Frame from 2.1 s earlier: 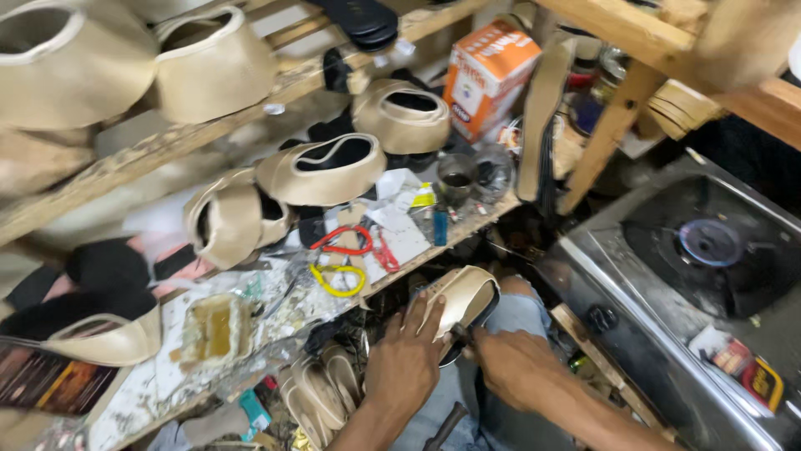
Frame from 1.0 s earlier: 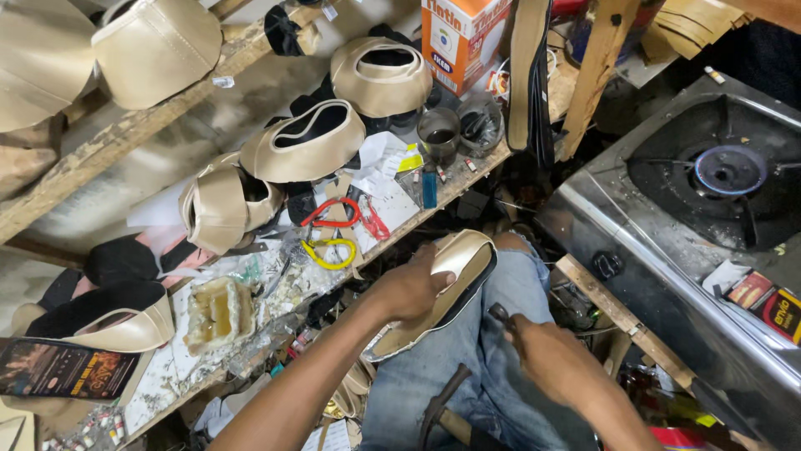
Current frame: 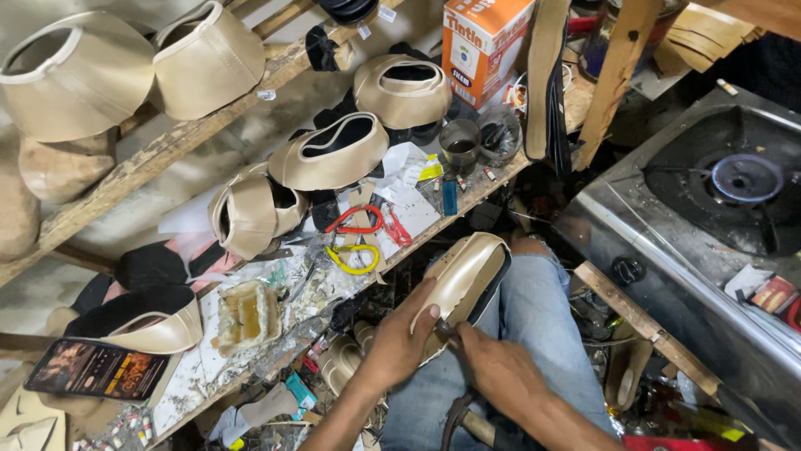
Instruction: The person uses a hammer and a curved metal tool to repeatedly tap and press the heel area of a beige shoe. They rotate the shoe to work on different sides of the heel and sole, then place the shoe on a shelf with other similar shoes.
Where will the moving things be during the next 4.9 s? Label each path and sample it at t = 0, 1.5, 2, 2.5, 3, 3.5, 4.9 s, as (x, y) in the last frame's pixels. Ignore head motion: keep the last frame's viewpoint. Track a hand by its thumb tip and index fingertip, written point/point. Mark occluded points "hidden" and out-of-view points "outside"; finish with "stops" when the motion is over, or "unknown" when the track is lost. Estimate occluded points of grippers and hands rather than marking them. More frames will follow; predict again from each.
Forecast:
beige shoe on a last: (461, 288) (470, 288) (466, 285) (470, 286) (428, 322) (467, 308) (467, 272)
metal lasting pliers: (448, 332) (470, 314) (491, 343) (552, 337) (542, 335) (530, 332) (471, 306)
left hand: (435, 309)/(432, 282) (449, 304)/(449, 274) (456, 290)/(444, 257) (482, 246)/(456, 197) (407, 358)/(395, 331) (438, 335)/(431, 292) (443, 312)/(434, 270)
right hand: (472, 353)/(466, 331) (482, 333)/(487, 326) (507, 355)/(505, 347) (524, 345)/(535, 328) (435, 314)/(438, 289) (509, 351)/(503, 322) (500, 321)/(484, 297)

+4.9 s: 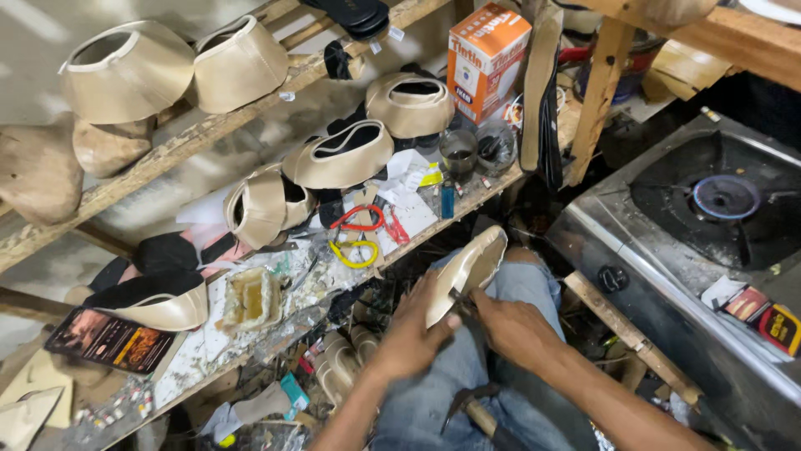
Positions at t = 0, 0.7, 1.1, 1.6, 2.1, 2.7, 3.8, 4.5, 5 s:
beige shoe on a last: (463, 276) (467, 274) (457, 280) (460, 277) (455, 284) (448, 304) (517, 298) (515, 303) (519, 305)
metal lasting pliers: (464, 306) (475, 279) (470, 279) (473, 274) (490, 321) (517, 394) stops
cobbler's hammer: (476, 407) (476, 407) (476, 407) (476, 407) (476, 407) (476, 407) (478, 409) (544, 299) (555, 328)
left hand: (438, 313)/(432, 273) (444, 300)/(434, 266) (444, 280)/(442, 256) (450, 272)/(446, 256) (458, 265)/(449, 258) (449, 318)/(449, 263) (479, 295)/(463, 255) (484, 312)/(458, 266) (487, 320)/(463, 271)
right hand: (492, 325)/(478, 301) (497, 299)/(491, 286) (494, 293)/(486, 279) (494, 294)/(491, 285) (514, 359)/(520, 335) (470, 285)/(465, 257) (481, 430)/(494, 397) (570, 329)/(559, 362) (561, 364)/(563, 369)

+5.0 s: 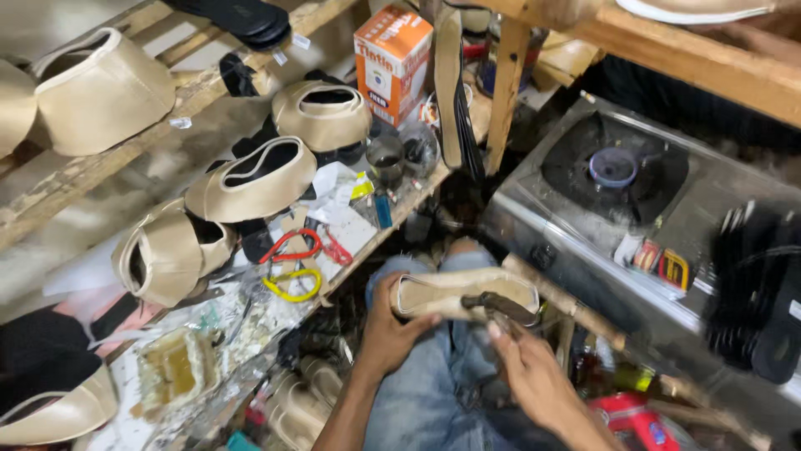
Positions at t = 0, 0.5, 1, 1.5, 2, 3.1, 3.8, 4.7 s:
beige shoe on a last: (463, 296) (455, 299) (466, 297) (446, 294) (551, 242) (430, 291) (448, 305) (455, 317)
cobbler's hammer: (499, 309) (499, 286) (468, 321) (426, 382) stops
left hand: (438, 318)/(405, 275) (441, 326)/(404, 282) (436, 327)/(402, 279) (367, 275)/(398, 256) (449, 285)/(455, 271) (412, 293)/(392, 252) (395, 283)/(398, 263) (395, 297)/(396, 268)
right hand: (511, 342)/(511, 345) (485, 300)/(491, 324) (488, 340)/(479, 331) (484, 323)/(484, 283) (553, 270)/(585, 242) (439, 312)/(439, 261) (414, 284)/(411, 259) (403, 298)/(402, 276)

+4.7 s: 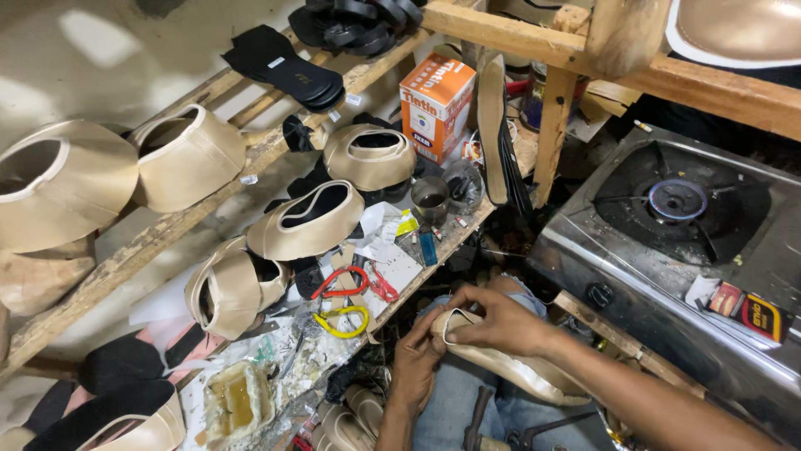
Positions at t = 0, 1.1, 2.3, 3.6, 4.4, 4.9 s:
beige shoe on a last: (507, 360) (506, 358) (492, 349) stops
left hand: (443, 337)/(443, 305) (450, 352)/(449, 319) (444, 339)/(443, 315) (448, 345)/(440, 316) (463, 347)/(443, 312) (447, 340)/(443, 311)
right hand: (452, 338)/(449, 315) (465, 336)/(461, 313) (457, 367)/(463, 311) (457, 370)/(449, 337) (468, 369)/(469, 317) (458, 369)/(457, 329)

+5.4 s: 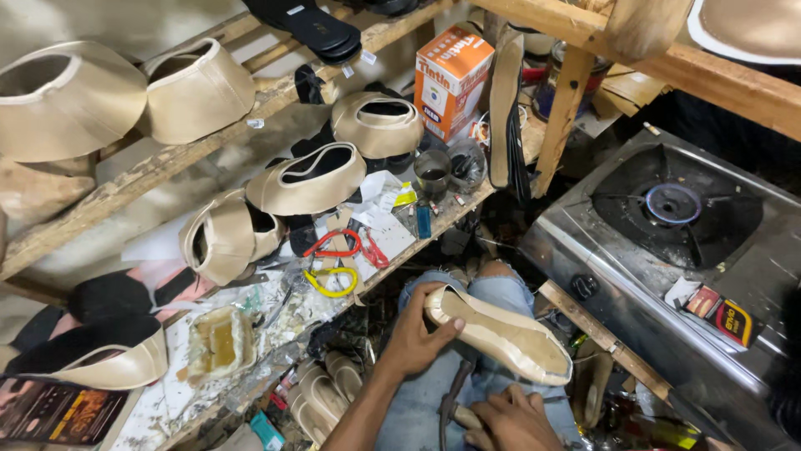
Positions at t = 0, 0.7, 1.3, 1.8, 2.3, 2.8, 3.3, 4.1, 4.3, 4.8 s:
beige shoe on a last: (498, 335) (508, 327) (457, 317) (481, 329) (476, 355) (477, 352) (477, 363) (469, 347) (463, 325) (497, 330)
cobbler's hammer: (458, 407) (471, 323) (468, 292) (426, 420) hidden hidden hidden hidden hidden hidden
left hand: (464, 323)/(448, 286) (466, 338)/(445, 291) (460, 337)/(446, 291) (453, 328)/(447, 277) (464, 260)/(477, 286) (470, 268)/(482, 282) (467, 279)/(482, 291) (450, 273)/(469, 288) (418, 269)/(441, 277) (458, 345)/(446, 307)
right hand: (470, 440)/(475, 406) (491, 358)/(485, 344) (482, 331)/(476, 316) (494, 417)/(520, 361) (500, 298)/(489, 290) (490, 304)/(491, 299) (492, 315)/(490, 308) (484, 318)/(485, 303) (469, 333)/(475, 286) (466, 443)/(456, 410)

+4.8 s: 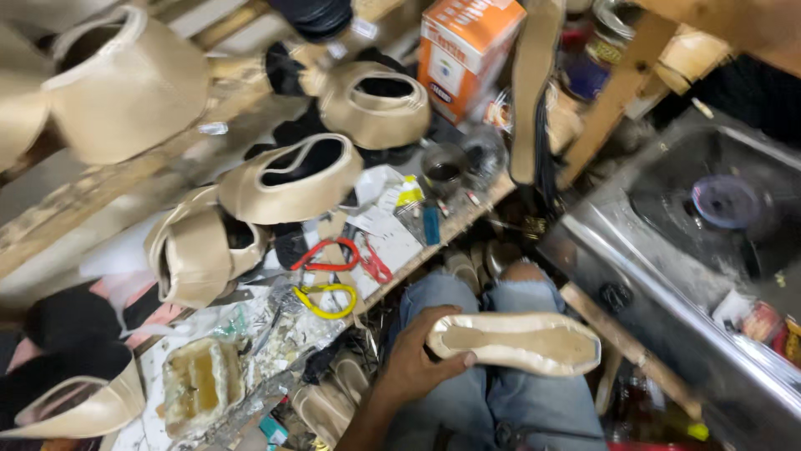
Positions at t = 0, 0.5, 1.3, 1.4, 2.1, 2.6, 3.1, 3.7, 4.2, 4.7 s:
beige shoe on a last: (514, 343) (526, 341) (516, 332) (519, 337) (510, 336) (520, 342) (516, 333) (500, 310) (531, 344) (522, 340)
cobbler's hammer: hidden (476, 354) (502, 394) (477, 358) (534, 365) (534, 359) (543, 367) (450, 414) (603, 363) (622, 347)
left hand: (470, 361)/(455, 315) (473, 359)/(451, 310) (466, 358)/(444, 310) (468, 362)/(448, 312) (464, 363)/(442, 318) (477, 371)/(461, 300) (495, 352)/(497, 302) (508, 335)/(495, 286) (534, 378)/(513, 310) (528, 375)/(509, 304)
right hand: outside/(464, 414) (506, 375)/(500, 349) (489, 395)/(482, 374) (488, 394)/(489, 378) (515, 385)/(503, 372) (557, 369)/(538, 398) (538, 403)/(538, 396) (526, 414)/(526, 399) (633, 406)/(624, 360) (616, 334)/(604, 343)

